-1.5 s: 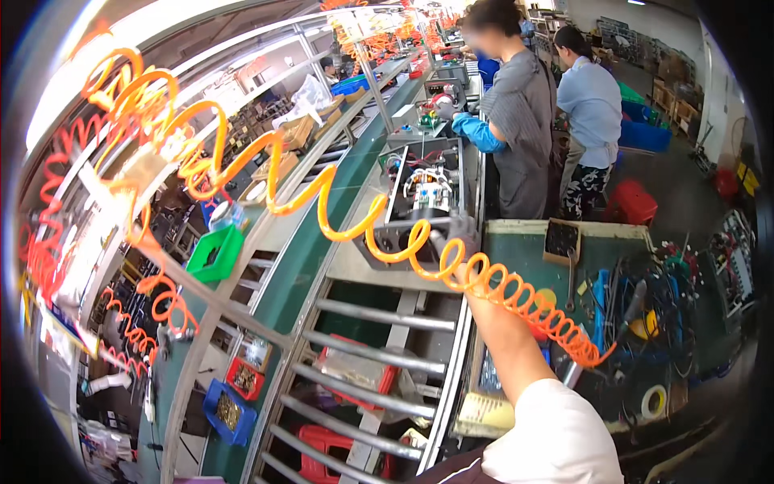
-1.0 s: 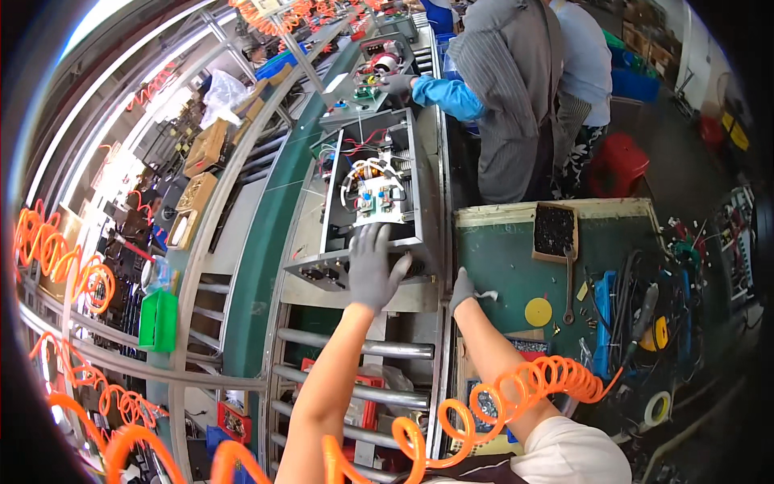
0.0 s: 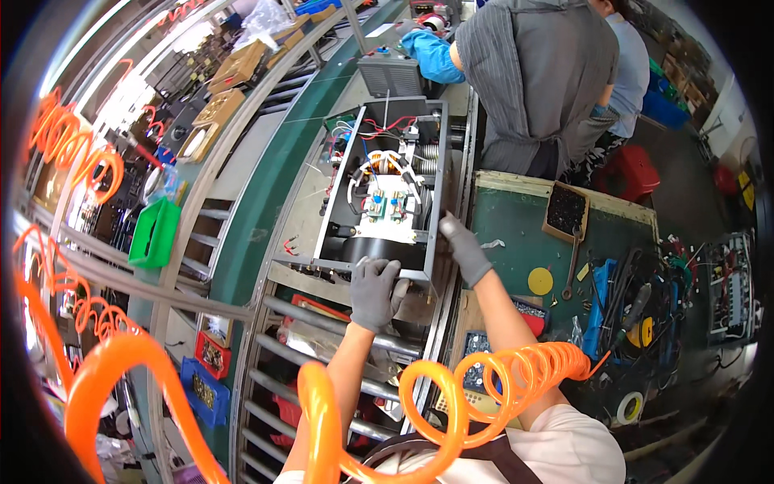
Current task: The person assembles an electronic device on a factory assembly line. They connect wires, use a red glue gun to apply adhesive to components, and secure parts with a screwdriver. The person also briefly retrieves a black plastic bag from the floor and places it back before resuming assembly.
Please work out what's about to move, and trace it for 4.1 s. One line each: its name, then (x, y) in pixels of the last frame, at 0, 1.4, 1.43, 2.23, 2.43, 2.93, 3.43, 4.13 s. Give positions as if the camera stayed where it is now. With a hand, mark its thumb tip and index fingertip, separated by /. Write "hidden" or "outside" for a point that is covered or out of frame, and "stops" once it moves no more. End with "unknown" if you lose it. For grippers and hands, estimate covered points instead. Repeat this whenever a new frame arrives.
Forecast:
open grey electronic device chassis: (381, 194) (353, 393) (352, 394) (355, 403) (344, 409) (338, 409) (332, 412) (343, 411)
flat grey pallet board: (302, 224) (265, 395) stops
small dark cutting pliers: hidden hidden hidden hidden hidden (587, 400) (587, 400) (500, 424)
left hand: (406, 282)/(397, 263) (309, 426)/(312, 415) (310, 426)/(311, 416) (317, 443)/(314, 425) (308, 439)/(303, 425) (288, 416)/(266, 400) (283, 413)/(264, 403) (310, 433)/(301, 424)
right hand: (441, 215)/(442, 209) (372, 454)/(365, 431) (372, 453)/(365, 430) (365, 463)/(361, 445) outside/(356, 465) (403, 475)/(395, 457) (559, 397)/(589, 391) (516, 431)/(500, 402)

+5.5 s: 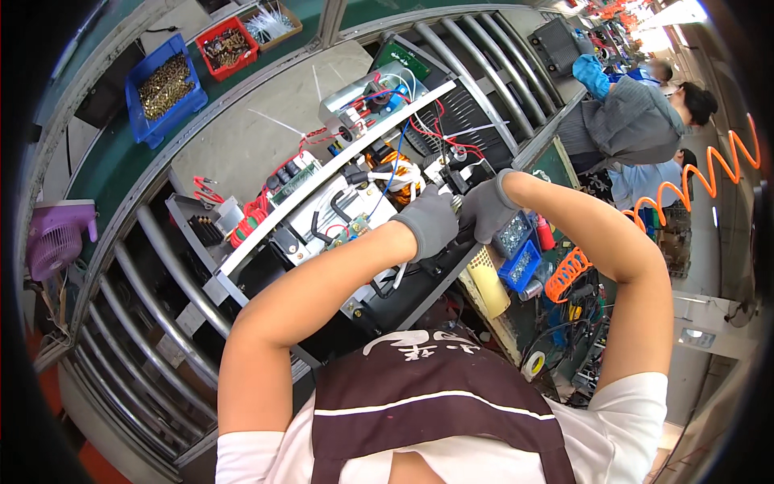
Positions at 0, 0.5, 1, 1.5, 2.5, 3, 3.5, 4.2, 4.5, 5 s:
small dark cutting pliers: (464, 208) (492, 183) (519, 156) (481, 162) hidden hidden hidden hidden hidden hidden
left hand: (433, 231)/(434, 228) (430, 231)/(433, 228) (462, 119)/(452, 100) (462, 116)/(450, 124) (205, 364)/(208, 368) (219, 389)/(224, 388) (189, 441)/(195, 426) (195, 438)/(195, 425) (241, 440)/(241, 435) (277, 425)/(279, 419)
right hand: (482, 239)/(480, 234) (470, 240)/(467, 224) (525, 182)/(520, 146) (478, 179)/(477, 139) (546, 248)/(555, 231) (543, 298)/(550, 284) (536, 272)/(542, 261) (535, 261)/(539, 250) (534, 252)/(537, 242) (537, 238)/(538, 229)

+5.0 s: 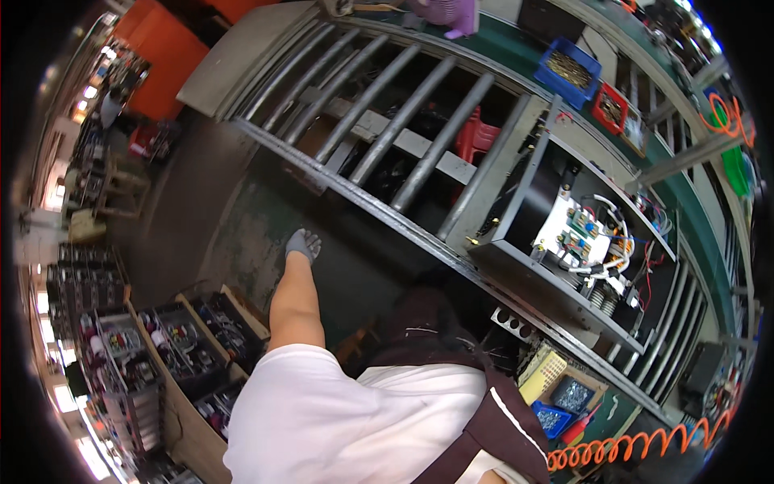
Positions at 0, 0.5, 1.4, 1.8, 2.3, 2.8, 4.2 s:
bin lined with black plastic bag: (397, 163) (397, 163) (397, 163) (396, 168) (359, 209) (284, 261) (288, 204)
cardboard box of white zip ties: (314, 151) (314, 151) (314, 151) (314, 151) (314, 151) (314, 151) (388, 201)
left hand: (302, 227)/(310, 229) (312, 245)/(316, 248) (375, 210)/(380, 214) (384, 216)/(386, 220) (351, 242)/(352, 247) (259, 323)/(259, 319) (294, 260)/(292, 261)
right hand: (563, 425)/(570, 423) (513, 383)/(518, 377) (414, 320)/(415, 319) (425, 326)/(425, 324) (414, 281)/(413, 282) (379, 215)/(383, 220) (442, 222)/(445, 223)

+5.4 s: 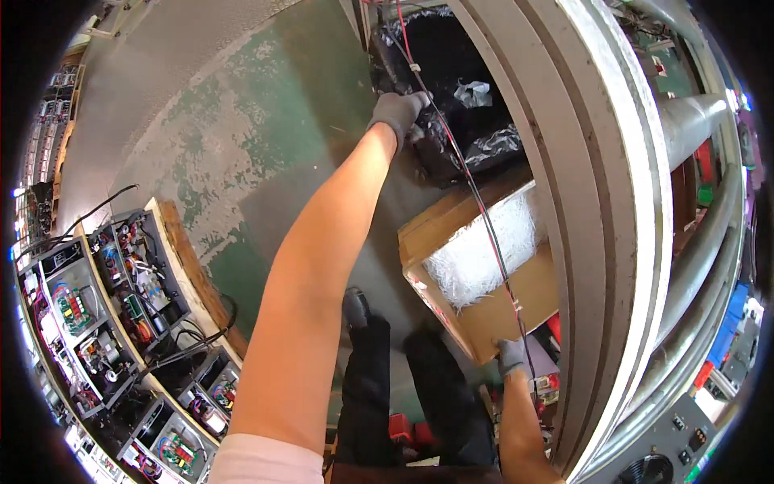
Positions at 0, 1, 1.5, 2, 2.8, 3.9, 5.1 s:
open grey electronic device chassis: (665, 454) (665, 454) (665, 454) (665, 454) outside outside outside
bin lined with black plastic bag: (453, 97) (530, 78) (530, 78) (530, 78) hidden hidden hidden
cardboard box of white zip ties: (484, 266) (532, 226) (532, 226) (532, 226) (532, 226) hidden hidden
left hand: (430, 99)/(418, 112) (349, 347)/(347, 343) (358, 389)/(357, 380) (578, 469)/(580, 463) unknown
right hand: (494, 342)/(498, 330) (451, 379)/(458, 363) outside outside outside outside outside

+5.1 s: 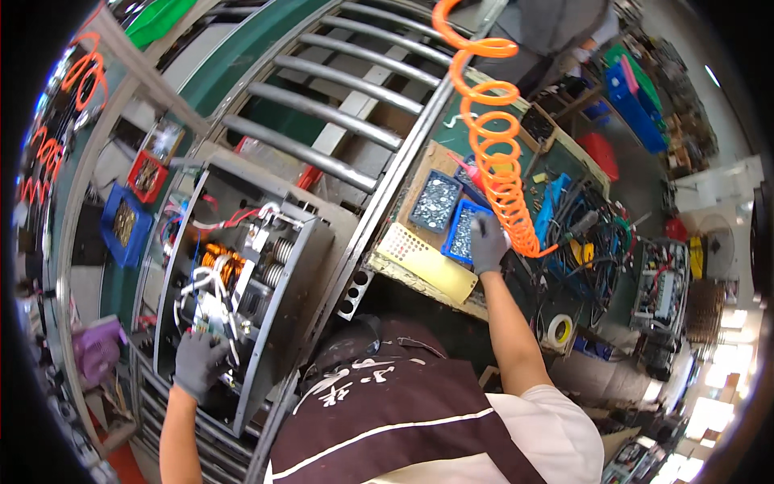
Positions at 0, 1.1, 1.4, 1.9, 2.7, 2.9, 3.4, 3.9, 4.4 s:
open grey electronic device chassis: (236, 284) (261, 285) (261, 286) (261, 283) (247, 289) (236, 297) (221, 305) (223, 301) (221, 307)
red glue bottle: (474, 175) (340, 178) (299, 208) (290, 214) (249, 201) (231, 221) (239, 224) (236, 226) (180, 271)
left hand: (227, 365)/(226, 348) (150, 325)/(142, 316) (151, 325)/(144, 317) (152, 327)/(145, 318) (150, 327)/(144, 318) (151, 326)/(144, 316) stops
right hand: (476, 221)/(487, 212) (376, 165)/(379, 144) (331, 208)/(335, 167) (322, 213)/(319, 183) (273, 193)/(283, 161) (260, 215)/(252, 186) (265, 214)/(255, 189) (243, 187)/(260, 179) (191, 257)/(196, 234)

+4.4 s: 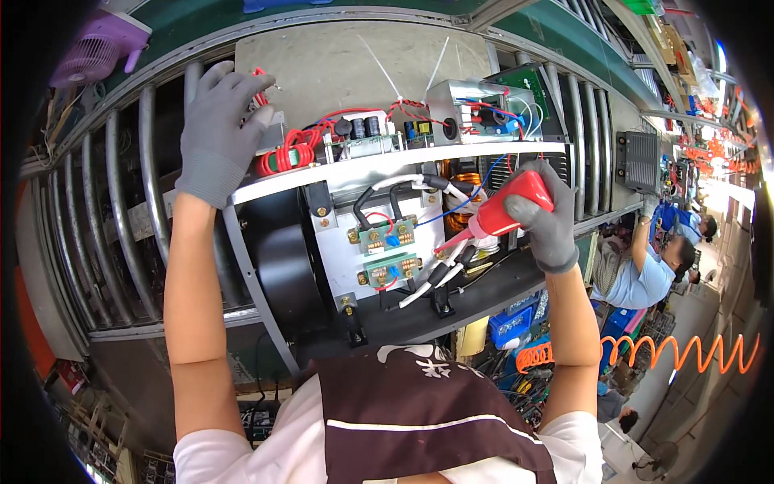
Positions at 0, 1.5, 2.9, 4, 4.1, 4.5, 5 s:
open grey electronic device chassis: (393, 218) (393, 195) stops
red glue bottle: (508, 208) (545, 64) (571, 131) (557, 140) (556, 141) (559, 134) (616, 187)
left hand: (260, 106)/(266, 78) (450, 167)/(463, 141) (445, 140)/(446, 131) (407, 55)/(416, 51) (401, 53)/(410, 49) (379, 41)/(389, 35) (317, 15)/(324, 4)
right hand: (511, 202)/(517, 179) (546, 64)/(551, 41) (573, 142)/(583, 107) (549, 151)/(576, 116) (553, 148)/(577, 118) (572, 132)/(575, 119) (630, 203)/(617, 179)

